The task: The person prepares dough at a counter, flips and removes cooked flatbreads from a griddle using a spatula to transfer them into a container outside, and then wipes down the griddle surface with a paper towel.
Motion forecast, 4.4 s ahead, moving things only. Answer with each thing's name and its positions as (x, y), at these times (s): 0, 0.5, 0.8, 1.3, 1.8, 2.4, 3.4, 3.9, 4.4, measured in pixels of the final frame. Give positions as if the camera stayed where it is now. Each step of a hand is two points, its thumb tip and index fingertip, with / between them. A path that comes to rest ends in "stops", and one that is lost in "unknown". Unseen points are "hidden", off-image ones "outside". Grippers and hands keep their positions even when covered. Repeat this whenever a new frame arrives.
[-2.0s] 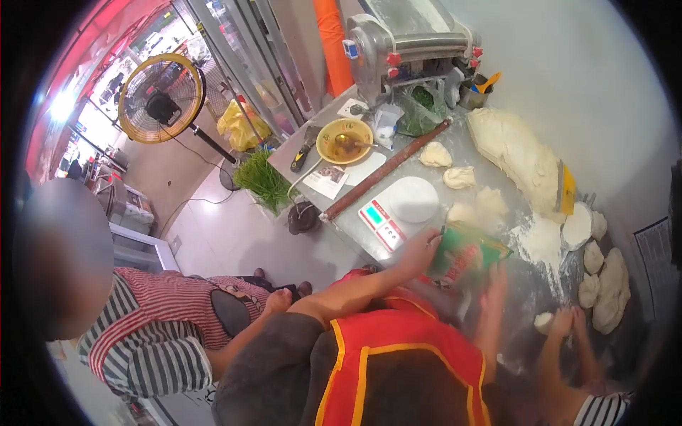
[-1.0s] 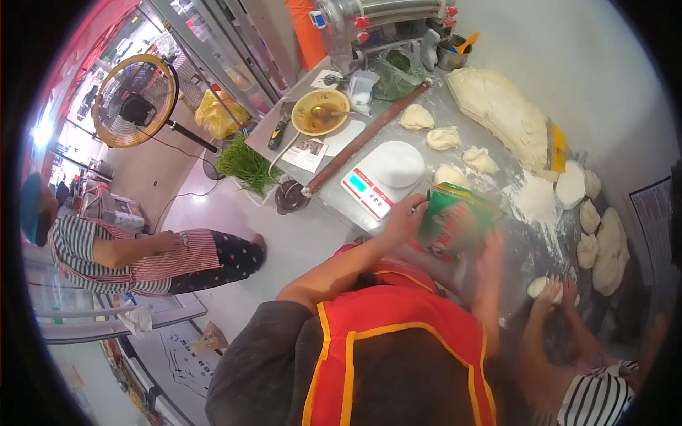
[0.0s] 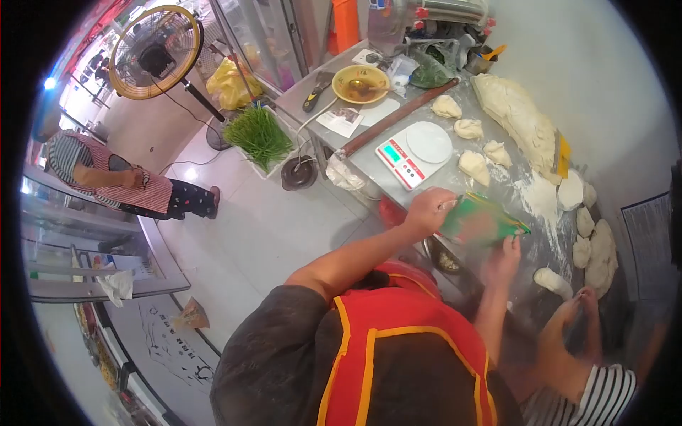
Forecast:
green plastic packet: (478, 223) (379, 270) (346, 273) (340, 261) (349, 268) (358, 278) (381, 260) (408, 215) (420, 169)
left hand: (452, 204)/(453, 198) (344, 264)/(345, 261) (309, 266)/(312, 261) (307, 247)/(310, 242) (321, 247)/(327, 244) (330, 254)/(334, 253) (287, 268)/(290, 268) (293, 269)/(296, 271) (303, 235)/(306, 236)
right hand: (509, 235)/(509, 225) (413, 277)/(417, 269) (378, 274)/(382, 268) (375, 266)/(375, 259) (381, 279)/(383, 272) (385, 292)/(385, 285) (398, 272)/(393, 268) (422, 219)/(419, 217) (429, 170)/(428, 168)

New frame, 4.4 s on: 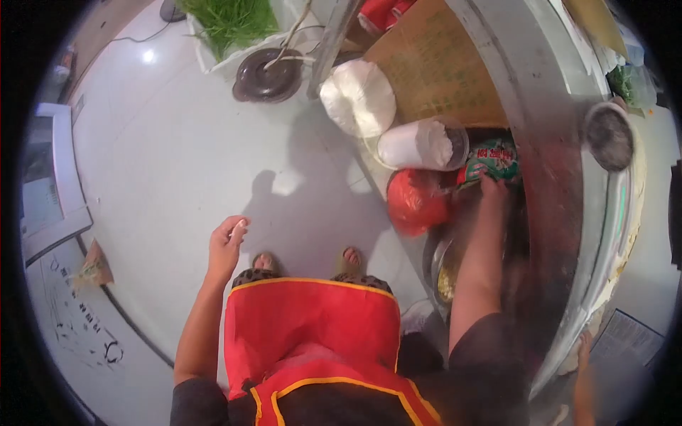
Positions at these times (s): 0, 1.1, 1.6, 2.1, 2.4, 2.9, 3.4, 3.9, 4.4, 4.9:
left hand: (243, 222)/(248, 222) (256, 183)/(262, 186) (309, 170)/(314, 168) (374, 321)/(381, 306) outside/(453, 402) (631, 334)/(608, 297) outside unknown
right hand: (504, 172)/(500, 166) (465, 147)/(464, 143) (447, 201)/(446, 208) (421, 348)/(415, 331) (589, 352)/(595, 327) (596, 347)/(597, 321) (599, 337)/(600, 313) (635, 310)/(634, 289) (657, 246)/(654, 241) (637, 269)/(611, 249)

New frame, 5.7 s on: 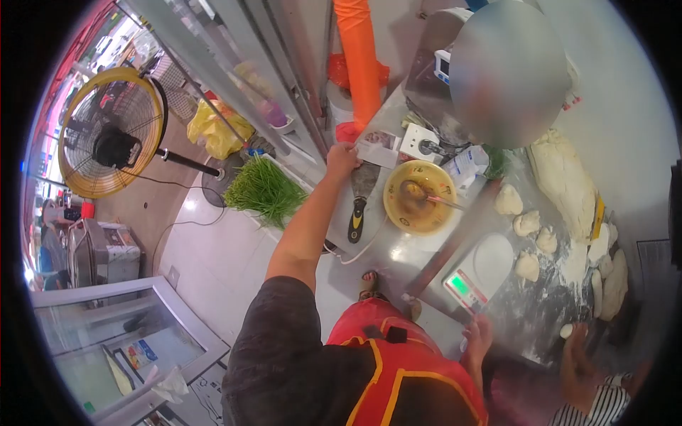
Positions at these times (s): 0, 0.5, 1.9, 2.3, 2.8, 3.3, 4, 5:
white digital kitchen scale: (482, 272) (482, 272) (482, 272) (482, 268) (457, 263) (447, 256) stops
small dough piece: (546, 242) (546, 242) (546, 242) (546, 242) (546, 242) (543, 239) (536, 218) (535, 247)
left hand: (356, 149)/(356, 149) (350, 162)/(341, 156) (418, 283)/(418, 263) (458, 287)/(459, 269) (447, 279)/(446, 268) (465, 304)/(458, 287) (500, 278)/(496, 259) (547, 252)/(542, 241)
right hand: (475, 324)/(478, 317) (484, 322)/(488, 314) (483, 314)/(490, 307) (486, 310)/(494, 301) (484, 308)/(480, 298) (553, 255)/(560, 240) (543, 226)/(552, 212) (546, 256)/(552, 251)

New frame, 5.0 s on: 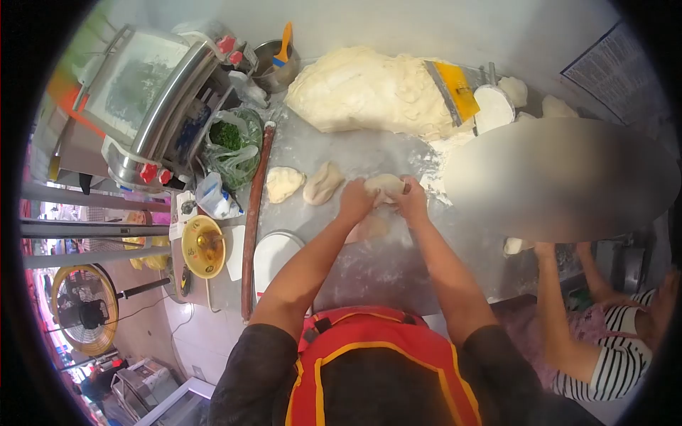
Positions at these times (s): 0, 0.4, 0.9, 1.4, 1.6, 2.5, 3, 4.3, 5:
small dough piece: (384, 187) (383, 190) (383, 180) (405, 160) hidden hidden hidden hidden hidden
left hand: (377, 193)/(365, 185) (385, 184)/(385, 166) (367, 169)/(359, 150) (352, 189)/(334, 172) (339, 212)/(325, 190) (205, 415)/(196, 406) (189, 421)/(187, 420) (112, 376)/(112, 376) (118, 376)/(120, 380)
right hand: (391, 192)/(401, 180) (380, 184)/(385, 166) (388, 171)/(395, 150) (401, 179)/(413, 157) (364, 212)/(368, 185) (191, 395)/(178, 391) (151, 393)/(146, 393) (100, 357)/(99, 357) (116, 374)/(116, 375)

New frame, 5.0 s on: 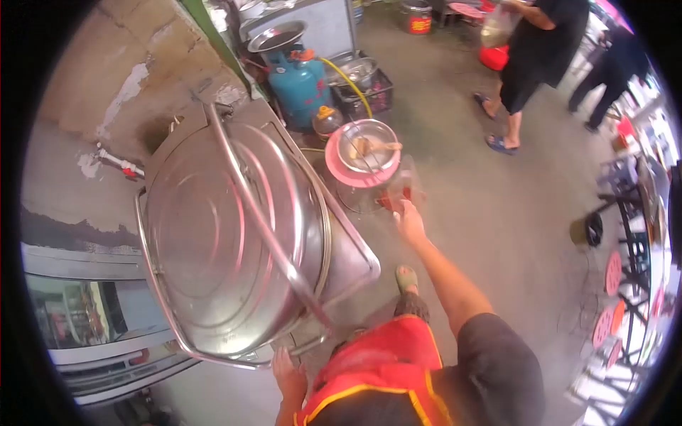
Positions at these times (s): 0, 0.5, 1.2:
metal spatula tongs: (362, 155) (354, 138) (414, 236)
steel griddle lid with handle: (232, 236) (232, 236) (185, 245)
left hand: (300, 366)/(286, 353) (294, 356)/(283, 350) (214, 392)/(210, 388)
right hand: (395, 214)/(400, 201) (363, 164)/(371, 156) (432, 261)/(436, 251)

